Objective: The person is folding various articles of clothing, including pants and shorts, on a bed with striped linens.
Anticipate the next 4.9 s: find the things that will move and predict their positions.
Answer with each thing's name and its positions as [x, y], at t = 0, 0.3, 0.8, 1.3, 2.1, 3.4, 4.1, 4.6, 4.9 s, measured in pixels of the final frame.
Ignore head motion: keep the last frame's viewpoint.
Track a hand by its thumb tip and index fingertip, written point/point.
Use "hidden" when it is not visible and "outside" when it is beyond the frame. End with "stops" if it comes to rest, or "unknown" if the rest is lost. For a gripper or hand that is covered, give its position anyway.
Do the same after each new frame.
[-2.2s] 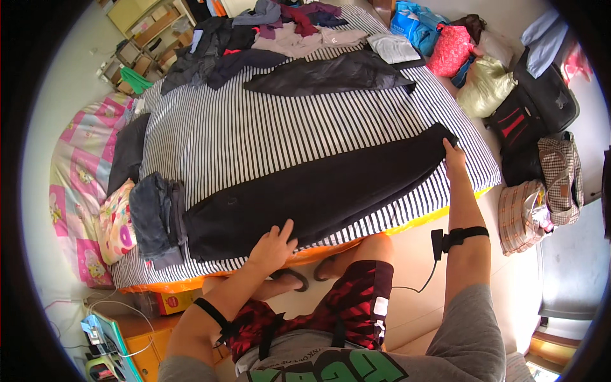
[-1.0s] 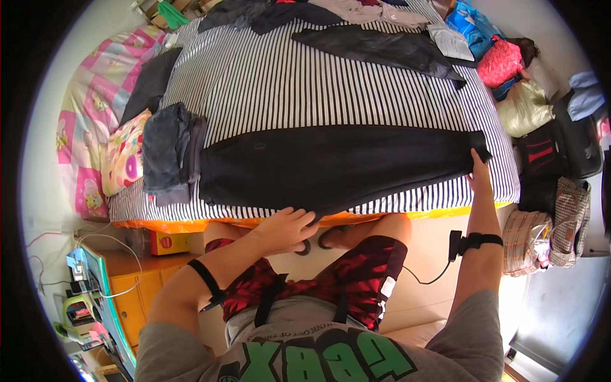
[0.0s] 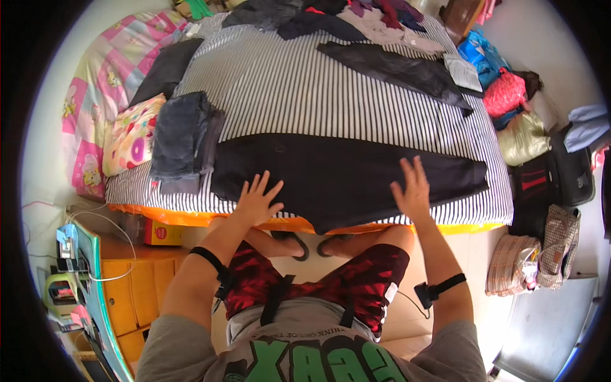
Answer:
black sweatpants: [339, 179] [331, 174] [321, 172] [314, 172] [327, 174] [338, 177] [337, 180] stops
left hand: [280, 203]/[281, 181] [247, 178]/[243, 167] [241, 175]/[234, 166] [240, 169]/[238, 159] [235, 183]/[224, 176] [227, 195]/[222, 196] [216, 192]/[220, 184] [220, 194]/[220, 192] [222, 188]/[217, 194]
right hand: [398, 186]/[408, 163] [374, 211]/[380, 184] unknown

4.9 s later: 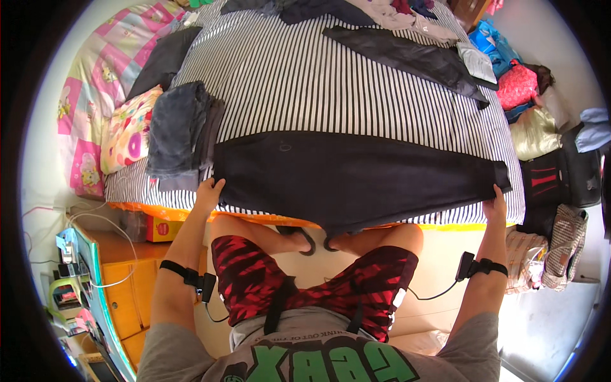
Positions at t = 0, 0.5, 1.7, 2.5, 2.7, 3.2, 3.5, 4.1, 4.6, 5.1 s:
black sweatpants: [346, 178] [343, 180] [322, 177] [348, 182] [352, 181] [339, 178] [339, 179] [336, 179] [339, 184] [334, 180]
left hand: [223, 184]/[218, 189] [256, 196]/[255, 171] [260, 194]/[258, 172] [354, 137]/[359, 139] [374, 119]/[379, 123] [332, 161]/[328, 167] [334, 171]/[324, 176] [340, 170]/[341, 150] [342, 168]/[332, 164] [339, 157]/[327, 164]
right hand: [495, 184]/[491, 182] [468, 154]/[476, 145] [394, 190]/[410, 166] [410, 209]/[430, 187] [426, 207]/[437, 189] [424, 213]/[425, 198] [440, 189]/[436, 179] [413, 141]/[416, 145] [396, 173]/[403, 150] unknown

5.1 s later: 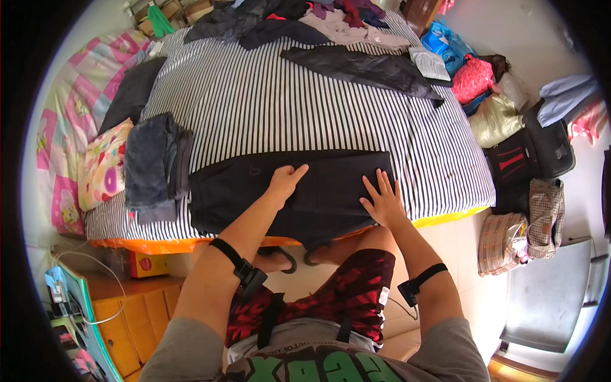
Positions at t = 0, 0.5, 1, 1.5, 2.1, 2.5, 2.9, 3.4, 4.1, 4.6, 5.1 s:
black sweatpants: [304, 195] [303, 191] [292, 195] stops
left hand: [306, 173]/[296, 180] [313, 191]/[310, 170] [243, 202]/[237, 186] [222, 215]/[196, 201] [222, 214]/[196, 199] unknown

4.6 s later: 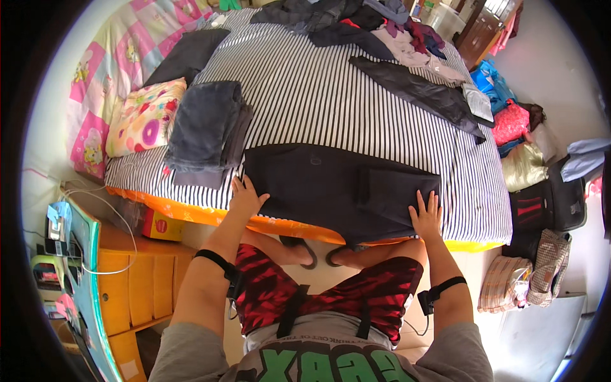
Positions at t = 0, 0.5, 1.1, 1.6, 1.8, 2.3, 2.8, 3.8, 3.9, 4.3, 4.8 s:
black sweatpants: [342, 191] [344, 192] [342, 191] [361, 193] [382, 209] [406, 189] [393, 197] [397, 200] stops
left hand: [267, 196]/[243, 175] [254, 188]/[237, 189] [253, 187]/[249, 187] [317, 166]/[310, 149] [376, 174]/[369, 153] [415, 235]/[431, 212] [352, 206]/[347, 188] [357, 220]/[348, 189] [356, 220]/[348, 190] [355, 222]/[346, 193] [378, 198]/[369, 191]
right hand: [411, 208]/[420, 192] [360, 213]/[369, 189] unknown

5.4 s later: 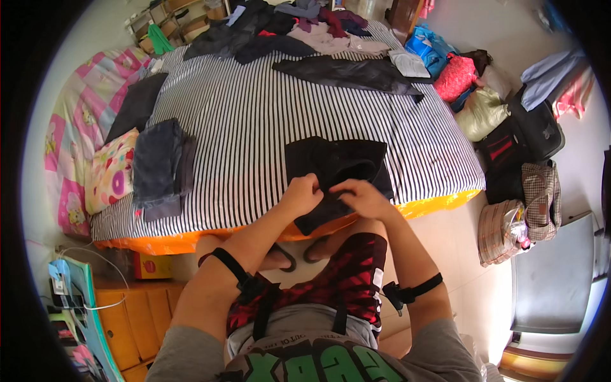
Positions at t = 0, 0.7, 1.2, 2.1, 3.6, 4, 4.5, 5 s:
left hand: [319, 191]/[314, 187] [322, 180]/[321, 186] [325, 189]/[322, 193] [326, 192]/[320, 196] [329, 197]/[327, 194] [331, 201]/[330, 197] [332, 202]/[331, 198] [314, 204]/[315, 196]
right hand: [343, 198]/[335, 189] [345, 182]/[344, 175] [333, 189]/[332, 184] [356, 181]/[359, 181] [387, 197]/[390, 196] [382, 183]/[381, 181] [371, 190]/[380, 192] [370, 178]/[373, 160]

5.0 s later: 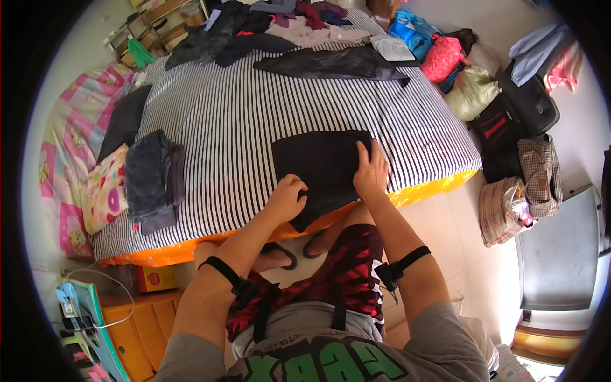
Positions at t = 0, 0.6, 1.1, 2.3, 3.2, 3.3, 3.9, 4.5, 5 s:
black sweatpants: [323, 172] [321, 173] [325, 173] [276, 168] [275, 168] [276, 168] [278, 168] [282, 170] [275, 170]
left hand: [305, 200]/[306, 191] [305, 203]/[303, 179] [300, 217]/[278, 186] [239, 206]/[232, 201] [244, 215]/[238, 208] [242, 216]/[237, 211] [241, 207]/[240, 199] [244, 187]/[237, 189] [245, 193]/[246, 182]
right hand: [360, 168]/[362, 150] [345, 162]/[351, 141] [362, 165]/[384, 156] [304, 198]/[295, 177] [322, 186]/[312, 173] [324, 181]/[314, 170] [330, 188]/[314, 174] [322, 180]/[334, 163] [318, 162]/[326, 146]

